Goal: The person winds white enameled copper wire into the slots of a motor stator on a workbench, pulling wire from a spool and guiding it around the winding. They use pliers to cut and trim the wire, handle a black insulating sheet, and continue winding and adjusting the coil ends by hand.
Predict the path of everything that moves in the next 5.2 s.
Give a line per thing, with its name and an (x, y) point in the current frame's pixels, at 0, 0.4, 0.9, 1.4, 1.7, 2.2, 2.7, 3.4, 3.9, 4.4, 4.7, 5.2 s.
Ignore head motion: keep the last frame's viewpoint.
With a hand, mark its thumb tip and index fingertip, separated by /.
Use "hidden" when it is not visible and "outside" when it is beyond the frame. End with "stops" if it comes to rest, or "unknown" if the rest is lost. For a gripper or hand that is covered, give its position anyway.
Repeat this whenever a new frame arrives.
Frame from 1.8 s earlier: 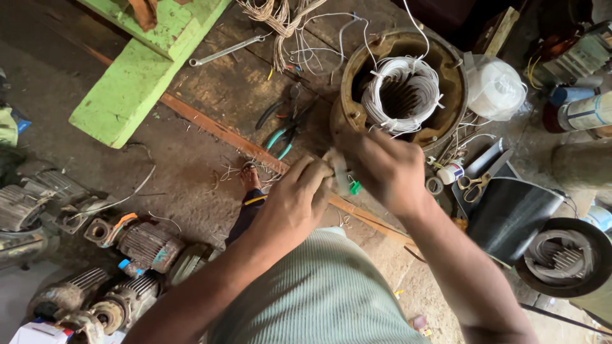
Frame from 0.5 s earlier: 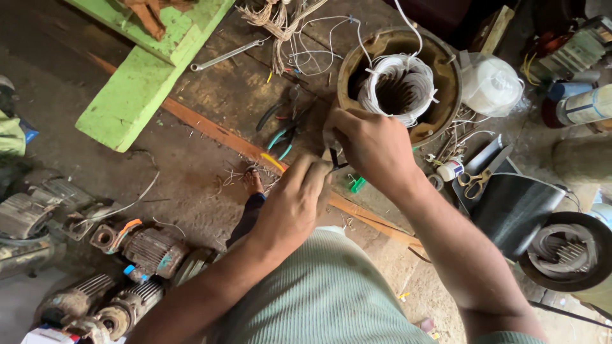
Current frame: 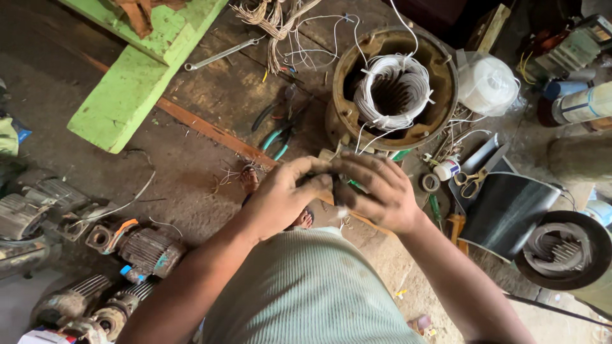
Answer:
clear tape roll: (341, 206) (321, 143) (338, 187) (321, 142) (336, 151) (340, 195) (330, 144) (337, 188) (336, 189) (339, 186) (347, 210) (334, 140)
left hand: (329, 180)/(332, 172) (326, 182)/(324, 167) (329, 180)/(332, 178) (323, 185)/(325, 165) (332, 179)/(329, 162) (329, 178)/(332, 173) (324, 173)/(322, 163) (326, 179)/(321, 154) (326, 176)/(330, 162) (327, 177)/(330, 168) (322, 173)/(325, 163) (322, 178)/(325, 160)
right hand: (343, 188)/(341, 184) (338, 144)/(327, 133) (344, 186)/(344, 174) (334, 140)/(331, 131) (347, 143)/(340, 127) (340, 186)/(343, 182) (339, 134)/(334, 124) (353, 173)/(351, 161) (343, 193)/(344, 192) (360, 182)/(358, 170) (339, 185)/(342, 179) (347, 137)/(333, 124)

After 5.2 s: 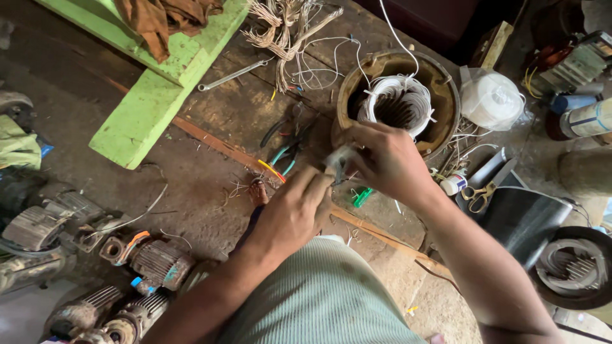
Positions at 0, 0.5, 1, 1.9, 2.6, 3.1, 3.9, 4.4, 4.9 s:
clear tape roll: (338, 159) (334, 156) (362, 221) (349, 204) (335, 157) (379, 146) (359, 190) hidden hidden
white lead wires spliced to a cable: (338, 180) (339, 180) (340, 180) (341, 181) (337, 181) (342, 186) (344, 183) (348, 176) (344, 167)
left hand: (326, 196)/(329, 178) (335, 190)/(333, 174) (334, 185)/(337, 178) (337, 189)/(345, 183) (343, 185)/(344, 172) (337, 190)/(340, 179) (340, 191)/(341, 178) (347, 181)/(344, 175) (337, 172)/(343, 178)
right hand: (350, 156)/(337, 143) (338, 145)/(334, 128) (345, 191)/(349, 186) (354, 190)/(354, 179) (354, 165)/(345, 147) (376, 155)/(374, 154) (366, 175)/(356, 167) (377, 170)/(375, 156) (357, 225)/(358, 214)

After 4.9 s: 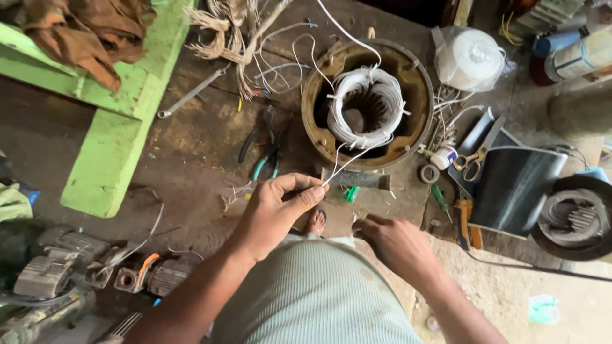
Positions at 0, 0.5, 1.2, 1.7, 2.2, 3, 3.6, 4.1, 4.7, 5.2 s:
black electrical tape roll: (429, 174) (429, 174) (429, 174) (429, 174) (429, 174) (429, 174) (429, 174) (436, 177) (358, 246) (340, 247)
white lead wires spliced to a cable: (324, 183) (322, 188) (341, 182) (342, 182) (336, 184) (345, 187) (346, 187) (317, 199) (328, 219) (315, 217)
left hand: (318, 192)/(326, 193) (310, 198)/(310, 187) (335, 191)/(340, 188) (342, 197)/(334, 180) (335, 195)/(330, 187) (339, 188)/(338, 188) (338, 183)/(335, 188) (319, 224)/(312, 212) (341, 263)/(338, 249) (309, 252)/(299, 243)
right hand: (352, 231)/(351, 219) (339, 184)/(333, 176) (356, 199)/(347, 187) (342, 171)/(331, 162) (354, 182)/(341, 173) (348, 194)/(338, 195) (399, 271)/(393, 280) (437, 191)/(443, 174) (372, 271)/(370, 259) (339, 270)/(344, 264)

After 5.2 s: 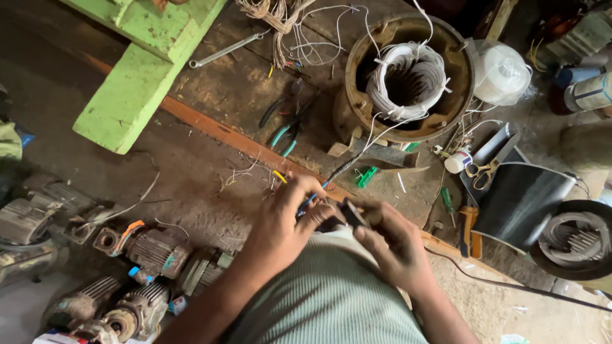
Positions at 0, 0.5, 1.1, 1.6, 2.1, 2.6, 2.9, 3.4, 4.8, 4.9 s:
black electrical tape roll: (353, 214) (332, 190) (324, 159) (325, 156) (356, 173) (352, 165) (359, 142) (361, 162) (360, 142) (367, 158)
white lead wires spliced to a cable: (341, 169) (337, 167) (344, 159) (345, 163) (363, 153) (363, 155) (357, 162) (360, 149) (372, 144) (370, 146)
left hand: (329, 202)/(319, 194) (315, 184)/(318, 175) (315, 175)/(310, 174) (327, 168)/(315, 178) (336, 175)/(329, 168) (349, 161)/(338, 164) (358, 171)/(345, 161) (351, 156)/(340, 155) (365, 149)/(349, 154) (360, 152)/(346, 152)
right hand: (353, 230)/(358, 226) (335, 207)/(337, 204) (333, 185)/(340, 161) (351, 184)/(360, 171) (369, 169)/(379, 163) (359, 181)/(372, 175) (383, 158)/(391, 144) (372, 175)/(385, 169) (367, 167)/(379, 162) (380, 157)/(393, 155)

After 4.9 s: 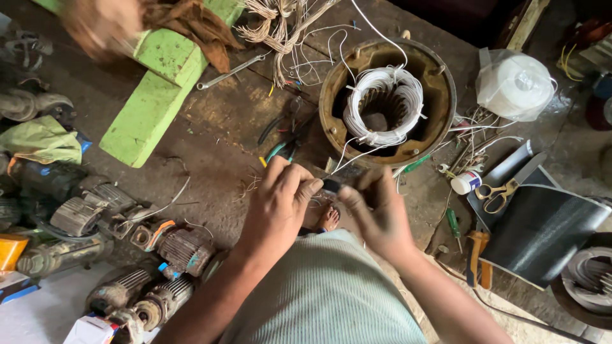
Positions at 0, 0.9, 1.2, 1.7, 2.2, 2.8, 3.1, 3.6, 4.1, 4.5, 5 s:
black electrical tape roll: (332, 186) (332, 155) (322, 164) (317, 155) (332, 185) (332, 195) (345, 232) (382, 334) (353, 252) (339, 229) (317, 214)
white lead wires spliced to a cable: (330, 176) (321, 177) (334, 172) (328, 163) (328, 169) (334, 175) (337, 174) (349, 170) (335, 176) (314, 197) (317, 197)
left hand: (318, 182)/(306, 181) (322, 182)/(314, 172) (330, 169)/(315, 174) (307, 192)/(321, 171) (319, 175)/(315, 169) (330, 169)/(316, 170) (332, 176)/(325, 173) (348, 175)/(334, 177) (330, 174)/(331, 186) (298, 214)/(297, 205) (296, 225)/(291, 207)
right hand: (344, 186)/(359, 184) (357, 173)/(360, 164) (336, 192)/(345, 183) (341, 168)/(332, 142) (350, 188)/(349, 166) (334, 185)/(320, 177) (330, 204)/(327, 192) (377, 337)/(351, 317) (343, 263)/(352, 244) (347, 245)/(342, 243) (321, 226)/(325, 221)

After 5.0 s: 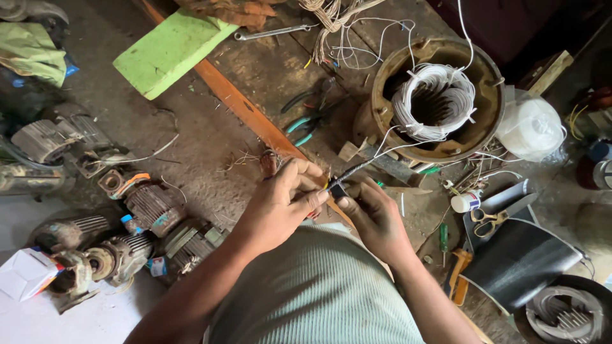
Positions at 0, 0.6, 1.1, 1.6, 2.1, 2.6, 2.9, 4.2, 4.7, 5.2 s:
black electrical tape roll: (338, 191) (342, 199) (335, 163) (338, 158) (341, 153) (350, 177) (340, 141) (366, 142) (365, 167) (359, 131)
white lead wires spliced to a cable: (350, 172) (353, 171) (350, 167) (351, 158) (349, 164) (351, 161) (357, 152) (345, 162) (368, 154) (369, 150)
left hand: (323, 193)/(320, 176) (322, 192)/(326, 179) (323, 176)/(317, 169) (332, 161)/(315, 172) (334, 179)/(326, 176) (333, 172)/(334, 162) (343, 162)/(333, 164) (351, 165)/(337, 159) (355, 156)/(345, 150) (366, 151)/(337, 159)
right hand: (340, 203)/(343, 200) (351, 219)/(344, 205) (347, 192)/(355, 161) (351, 180)/(363, 174) (363, 175)/(372, 166) (364, 175)/(374, 172) (363, 174)/(371, 169) (383, 164)/(390, 157) (383, 168)/(394, 169) (377, 175)/(388, 175)

